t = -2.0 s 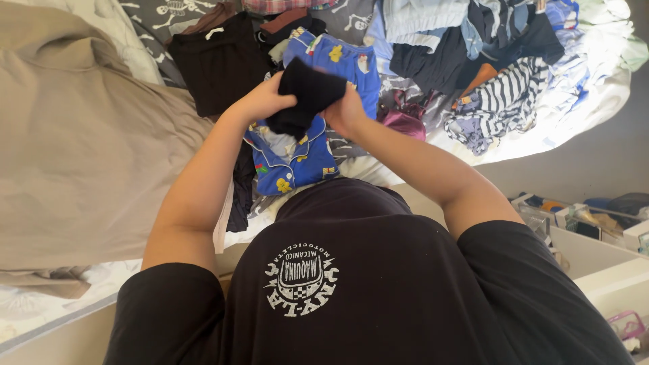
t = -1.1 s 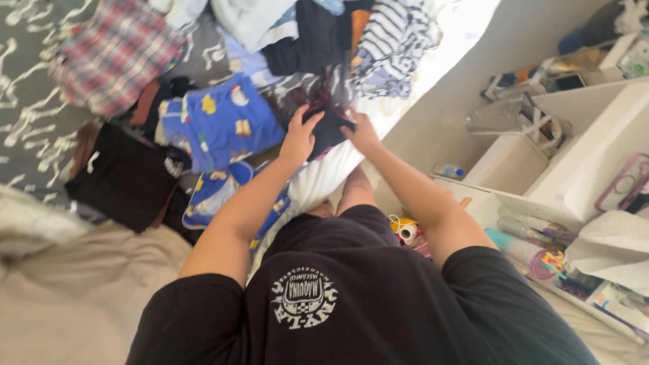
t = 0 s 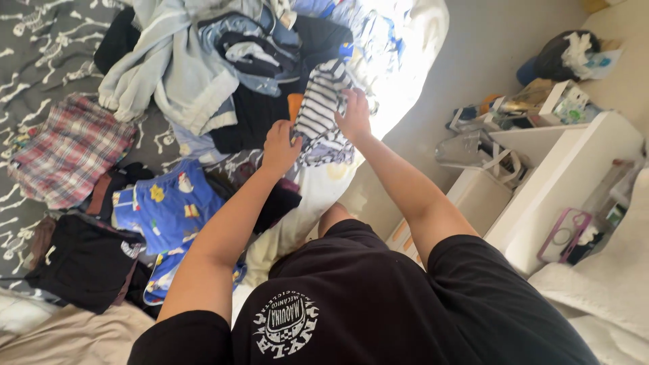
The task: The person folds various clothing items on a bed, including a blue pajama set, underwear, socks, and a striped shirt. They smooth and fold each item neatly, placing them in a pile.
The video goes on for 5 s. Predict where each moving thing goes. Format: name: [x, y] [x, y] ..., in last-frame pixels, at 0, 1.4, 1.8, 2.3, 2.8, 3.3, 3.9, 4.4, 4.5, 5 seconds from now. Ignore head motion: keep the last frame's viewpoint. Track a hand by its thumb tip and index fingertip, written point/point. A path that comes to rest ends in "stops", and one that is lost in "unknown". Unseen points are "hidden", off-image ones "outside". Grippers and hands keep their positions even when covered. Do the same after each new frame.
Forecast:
black and white striped top: [324, 103] [93, 324] [123, 274] outside [101, 311] [176, 260] [167, 241] [166, 243] [174, 238] [172, 239]
left hand: [300, 138]/[291, 122] [144, 169]/[81, 153] [59, 290]/[9, 269] outside [89, 349]/[78, 343] [160, 342]/[150, 338] [111, 294]/[106, 294] [108, 258]/[90, 250] [113, 243]/[97, 230] [84, 254]/[81, 254]
right hand: [335, 114]/[344, 91] [148, 171]/[80, 123] [215, 19]/[217, 21] [213, 111]/[192, 103] [272, 167]/[250, 151] [302, 192]/[304, 183] [285, 150]/[285, 146] [254, 155]/[244, 146] [249, 156]/[237, 146] [270, 141]/[269, 133]

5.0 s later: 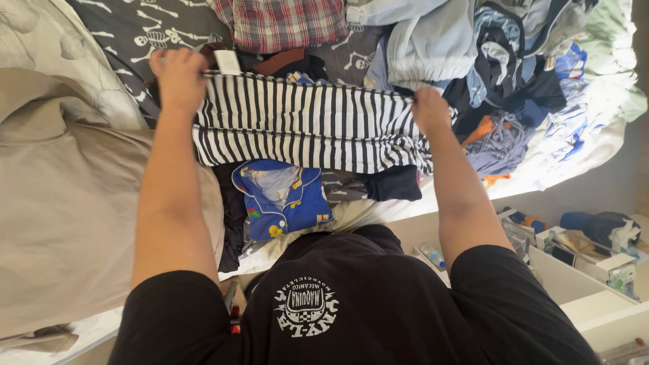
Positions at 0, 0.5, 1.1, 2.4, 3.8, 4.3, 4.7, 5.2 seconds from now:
black and white striped top: [309, 124] [310, 134] [309, 137] [323, 133] [359, 134] [355, 134] [343, 125] [293, 129]
left hand: [200, 75]/[201, 73] [177, 142]/[187, 134] [207, 132]/[183, 131] [307, 147]/[305, 120] [295, 132]/[272, 110] [295, 119]/[296, 112] [310, 117]/[317, 104] [211, 108]/[217, 98]
right hand: [414, 107]/[417, 100] [421, 148]/[420, 138] [302, 159]/[281, 141] [317, 101]/[296, 110] [327, 171]/[326, 126] [329, 168]/[331, 124] [357, 143]/[376, 109] [351, 152]/[347, 121]

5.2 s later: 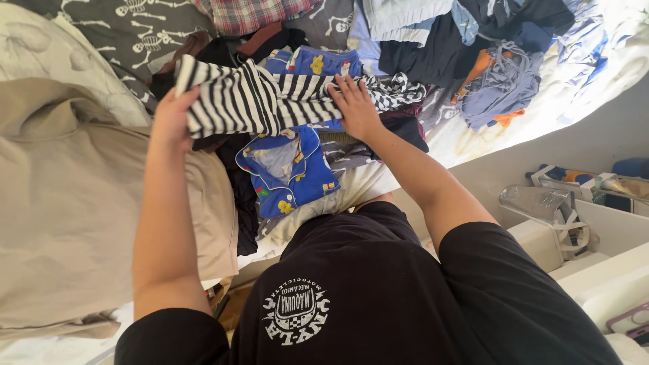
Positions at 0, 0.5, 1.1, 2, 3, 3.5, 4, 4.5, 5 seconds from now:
black and white striped top: [279, 99] [328, 93] [318, 90] [280, 79] [276, 115] [310, 143] [358, 124] [332, 47] outside
heap of light blue and dark clothes: [426, 30] [426, 30] [426, 30] [426, 30] [426, 30] [426, 30] [426, 30] [426, 30] outside
left hand: [198, 89]/[202, 81] [326, 88]/[323, 72] [293, 98]/[280, 95] [248, 74]/[244, 75] [252, 105]/[263, 92] [274, 107]/[298, 113] [351, 129]/[340, 103] [331, 64]/[311, 37] [309, 16]/outside
right hand: [343, 117]/[332, 84] [358, 81]/[332, 80] [368, 81]/[370, 67] [328, 68]/[341, 69] [314, 102]/[300, 109] [316, 155]/[305, 145] [360, 130]/[352, 118] [355, 37]/[343, 41] [346, 19]/[341, 9]

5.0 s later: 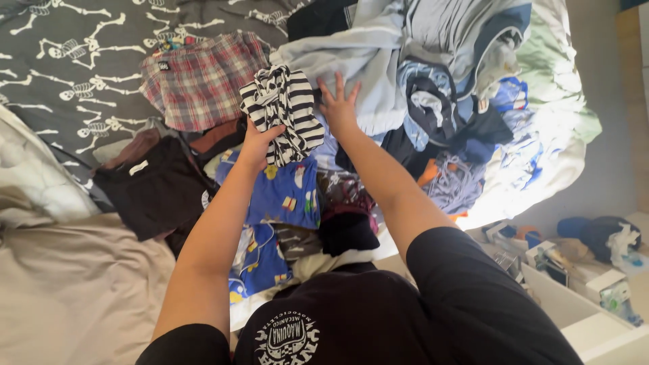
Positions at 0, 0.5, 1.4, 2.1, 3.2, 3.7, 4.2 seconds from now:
black and white striped top: [282, 114] [304, 76] [307, 70] [305, 53] stops
lavender strappy garment: [456, 186] [456, 186] [456, 186] [456, 158] [438, 104] [409, 120] [350, 152]
heap of light blue and dark clothes: [390, 81] [411, 70] [466, 53] [503, 60] stops
left hand: [285, 129]/[268, 104] [303, 92]/[290, 73] [303, 87]/[294, 71] [367, 114]/[367, 99] [385, 67]/[389, 70] [303, 52]/[276, 31] [316, 0]/outside
right hand: [323, 115]/[319, 105] [405, 51]/[405, 39] [389, 41]/[394, 22] [426, 124]/[424, 115] [474, 92]/[485, 83] unknown

